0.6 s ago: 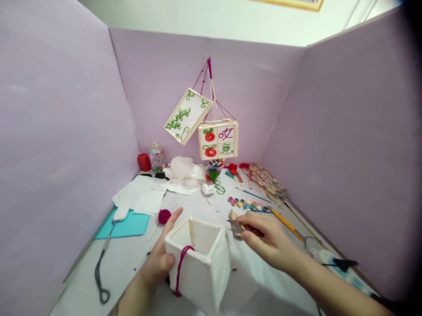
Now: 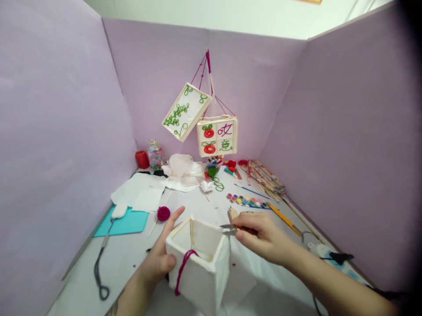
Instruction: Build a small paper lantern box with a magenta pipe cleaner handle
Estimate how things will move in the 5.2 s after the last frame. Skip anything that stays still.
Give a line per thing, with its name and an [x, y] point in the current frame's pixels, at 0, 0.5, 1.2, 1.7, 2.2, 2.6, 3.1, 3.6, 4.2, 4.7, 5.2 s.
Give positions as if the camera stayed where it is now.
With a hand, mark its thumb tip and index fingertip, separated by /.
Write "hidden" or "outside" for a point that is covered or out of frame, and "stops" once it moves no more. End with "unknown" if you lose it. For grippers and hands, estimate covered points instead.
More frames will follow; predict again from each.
white paper lantern box with magenta handle: [199, 262] [198, 262] [200, 251] [208, 245] [208, 243] [208, 243] [199, 221] [203, 231] [217, 228] [216, 228] [219, 230]
small red-handled thread snips: [235, 229] [235, 231] [240, 225] [235, 217] [237, 206] [234, 210] [266, 201] [286, 207] [266, 232] [266, 235] [260, 237]
left hand: [170, 257]/[179, 209] [171, 259]/[180, 209] [181, 267]/[180, 206] [195, 271]/[183, 215] [197, 268]/[183, 214] [197, 266]/[185, 215] [195, 239]/[176, 206] [201, 252]/[179, 204] [198, 252]/[202, 246] [196, 258]/[211, 260] [202, 251]/[215, 242]
right hand: [234, 231]/[233, 238] [234, 231]/[233, 239] [236, 226]/[237, 231] [226, 220]/[226, 225] [227, 212]/[225, 217] [225, 217]/[226, 222] [253, 201]/[252, 206] [267, 206]/[262, 212] [247, 227]/[248, 221] [247, 225]/[249, 226] [245, 227]/[248, 229]

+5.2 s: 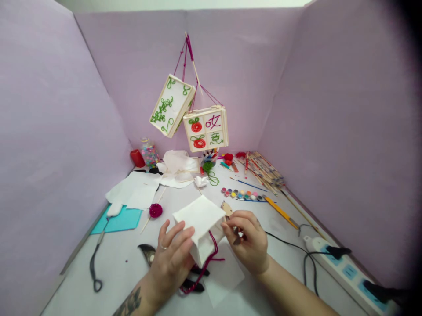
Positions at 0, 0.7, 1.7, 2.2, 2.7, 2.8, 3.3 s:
white paper lantern box with magenta handle: [200, 228] [196, 245] [198, 250] [207, 240] [210, 246] stops
small red-handled thread snips: [238, 234] [212, 225] [212, 230] [241, 205] [241, 209] [240, 214] [241, 213]
left hand: [186, 248]/[191, 241] [192, 259]/[185, 219] [202, 264]/[189, 225] [198, 269]/[177, 224] [197, 275]/[187, 223] [198, 277]/[189, 226] [201, 277]/[191, 221]
right hand: [227, 224]/[227, 226] [210, 230]/[212, 229] [212, 232]/[215, 239] [232, 209]/[230, 206] [228, 214]/[223, 210] [226, 217]/[223, 215] [225, 216]/[223, 219]

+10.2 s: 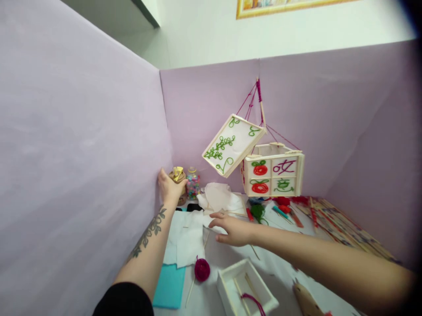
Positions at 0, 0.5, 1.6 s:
left hand: [185, 178]/[164, 167] [176, 170]/[174, 171] [181, 185]/[176, 171]
right hand: [217, 240]/[209, 228] [237, 261]/[226, 250] [297, 315]/[276, 298]

